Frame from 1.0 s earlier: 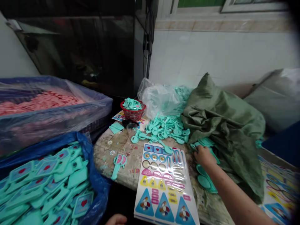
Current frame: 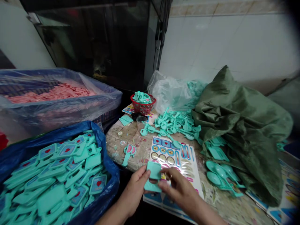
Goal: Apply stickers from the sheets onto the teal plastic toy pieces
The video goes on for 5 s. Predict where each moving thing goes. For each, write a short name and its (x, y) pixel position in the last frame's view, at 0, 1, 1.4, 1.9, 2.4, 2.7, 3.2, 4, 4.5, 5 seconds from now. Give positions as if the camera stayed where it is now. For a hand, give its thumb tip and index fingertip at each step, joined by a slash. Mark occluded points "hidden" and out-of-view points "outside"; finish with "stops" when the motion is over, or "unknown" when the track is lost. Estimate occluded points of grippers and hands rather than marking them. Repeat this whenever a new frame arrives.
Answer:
teal toy monitor piece: (153, 176) (154, 162) (154, 162) (155, 161) (156, 162) (155, 162) (156, 166) (157, 173) (156, 173) (151, 171)
blue heart sticker: (157, 141) (157, 141) (157, 141) (157, 141) (156, 141) (164, 140) (158, 161) (157, 166) (156, 166) (151, 166)
left hand: (152, 168)/(155, 164) (152, 157)/(153, 156) (152, 157)/(154, 155) (154, 155)/(154, 154) (155, 156)/(156, 154) (155, 156)/(156, 155) (149, 154)/(157, 155) (146, 159)/(160, 160) (147, 160)/(159, 159) (148, 161)/(152, 159)
right hand: (161, 178)/(159, 175) (164, 143)/(164, 145) (164, 145)/(165, 146) (164, 145)/(164, 146) (160, 143)/(164, 146) (167, 133)/(172, 139) (166, 163)/(170, 168) (166, 170)/(170, 174) (164, 170)/(169, 174) (166, 174)/(170, 175)

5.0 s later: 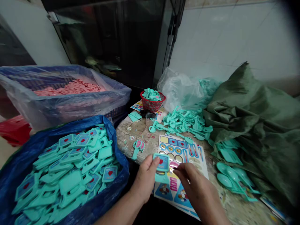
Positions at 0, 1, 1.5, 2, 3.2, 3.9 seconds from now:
teal toy monitor piece: (161, 167) (136, 140) (136, 144) stops
teal toy monitor piece: hidden (228, 151) (178, 171) (163, 157) (164, 158) (171, 165)
blue heart sticker: (162, 162) (142, 147) (134, 142) stops
blue heart sticker: (173, 142) (173, 142) (173, 142) (173, 142) hidden (172, 161)
thin metal tweezers: (174, 171) (186, 168) (193, 167) hidden hidden hidden
left hand: (159, 156)/(162, 155) (139, 137)/(136, 130) (183, 177)/(181, 163) (165, 154)/(165, 153) (165, 156)/(166, 154) (175, 171)/(175, 160)
right hand: (177, 171)/(180, 172) (228, 156)/(232, 161) (188, 167)/(196, 174) (182, 144)/(181, 145) unknown

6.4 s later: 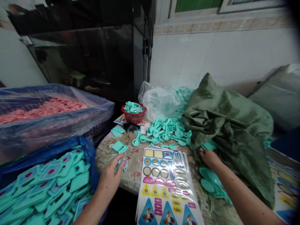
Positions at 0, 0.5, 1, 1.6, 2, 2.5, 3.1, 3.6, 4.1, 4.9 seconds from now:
teal toy monitor piece: hidden (207, 148) (186, 157) (147, 174) (150, 172) (150, 172) (156, 170) (156, 174) (156, 179) hidden
blue heart sticker: (167, 155) (167, 155) (167, 155) (167, 155) (167, 155) (167, 155) (164, 154) (176, 150) (158, 174) (154, 177)
thin metal tweezers: hidden hidden hidden (175, 178) hidden hidden hidden hidden (160, 184) hidden
left hand: (124, 162)/(125, 157) (136, 177)/(140, 175) (146, 188)/(149, 188) (147, 176)/(151, 170) (152, 172)/(152, 169) (151, 170)/(152, 168) (157, 169)/(158, 166) (158, 172)/(158, 172) (146, 167)/(158, 171) unknown
right hand: (196, 151)/(199, 152) (201, 154)/(204, 154) unknown

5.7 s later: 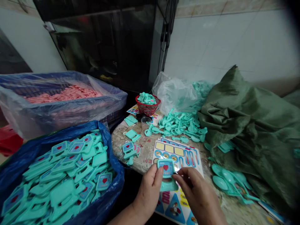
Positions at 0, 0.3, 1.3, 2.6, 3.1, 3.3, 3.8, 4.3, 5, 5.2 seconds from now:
colorful sticker sheet: (177, 174) (177, 174) (177, 174) (177, 173) (174, 166) (174, 169) stops
teal toy monitor piece: (166, 173) (164, 171) (126, 137) stops
teal toy saw piece: hidden hidden hidden hidden (165, 131) (161, 132) (161, 163) (150, 180) (151, 173) (151, 172)
blue heart sticker: (166, 167) (164, 165) (128, 135) stops
thin metal tweezers: (179, 174) (181, 172) (199, 174) (195, 169) hidden hidden hidden hidden hidden hidden
left hand: (164, 167)/(167, 168) (162, 165)/(166, 167) (137, 142)/(138, 138) (158, 179)/(159, 184) (153, 188)/(152, 196) unknown
right hand: (176, 176)/(179, 177) (176, 174)/(179, 168) (194, 174)/(201, 185) (190, 168)/(195, 177) (167, 135)/(166, 130) (167, 135)/(167, 135) (170, 180)/(169, 173) (167, 162)/(165, 166) (162, 160)/(164, 162) (159, 160)/(163, 161)

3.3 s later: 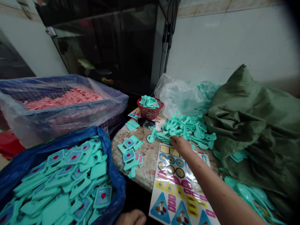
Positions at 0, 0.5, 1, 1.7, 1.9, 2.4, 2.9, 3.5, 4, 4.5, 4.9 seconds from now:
teal toy saw piece: (165, 138) (166, 179) (154, 201) (154, 189) (154, 188) (155, 190) (169, 210) (170, 216) (170, 215) (155, 201) (140, 153)
pink semicircle sticker: (162, 174) (162, 174) (162, 174) (162, 174) (162, 175) (168, 177) (170, 195) (170, 196) (169, 193) (158, 188) (149, 167)
thin metal tweezers: hidden hidden hidden hidden hidden hidden hidden hidden hidden (179, 190) (177, 165)
right hand: (172, 142)/(171, 141) (177, 200)/(175, 190) (173, 175)/(171, 179) (167, 171)/(169, 174) (163, 171)/(168, 173) (174, 174)/(179, 181) (173, 193)/(182, 202) (173, 194)/(181, 202) (173, 195)/(181, 202) (169, 194)/(179, 196) (173, 150)/(170, 144)

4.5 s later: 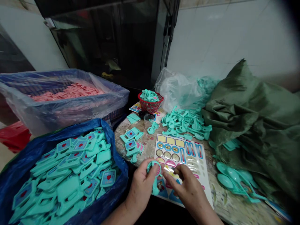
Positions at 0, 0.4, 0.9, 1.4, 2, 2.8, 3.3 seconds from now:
teal toy saw piece: (155, 174) (141, 140) (143, 141) stops
teal toy saw piece: hidden hidden (170, 130) (159, 160) (160, 167) (160, 167) (168, 173)
pink semicircle sticker: (157, 167) (150, 153) (144, 141) stops
thin metal tweezers: (176, 171) (175, 151) (174, 133) hidden hidden hidden hidden
left hand: (158, 164)/(160, 163) (143, 141)/(143, 137) (153, 142)/(154, 142) (163, 154)/(161, 154) (163, 160)/(161, 160) (163, 160)/(161, 160) (165, 164)/(167, 157)
right hand: (166, 174)/(176, 176) (171, 140)/(169, 135) (173, 135)/(171, 132) (177, 176)/(173, 162) (176, 160)/(177, 163) (177, 160)/(183, 165) (177, 165)/(178, 172)

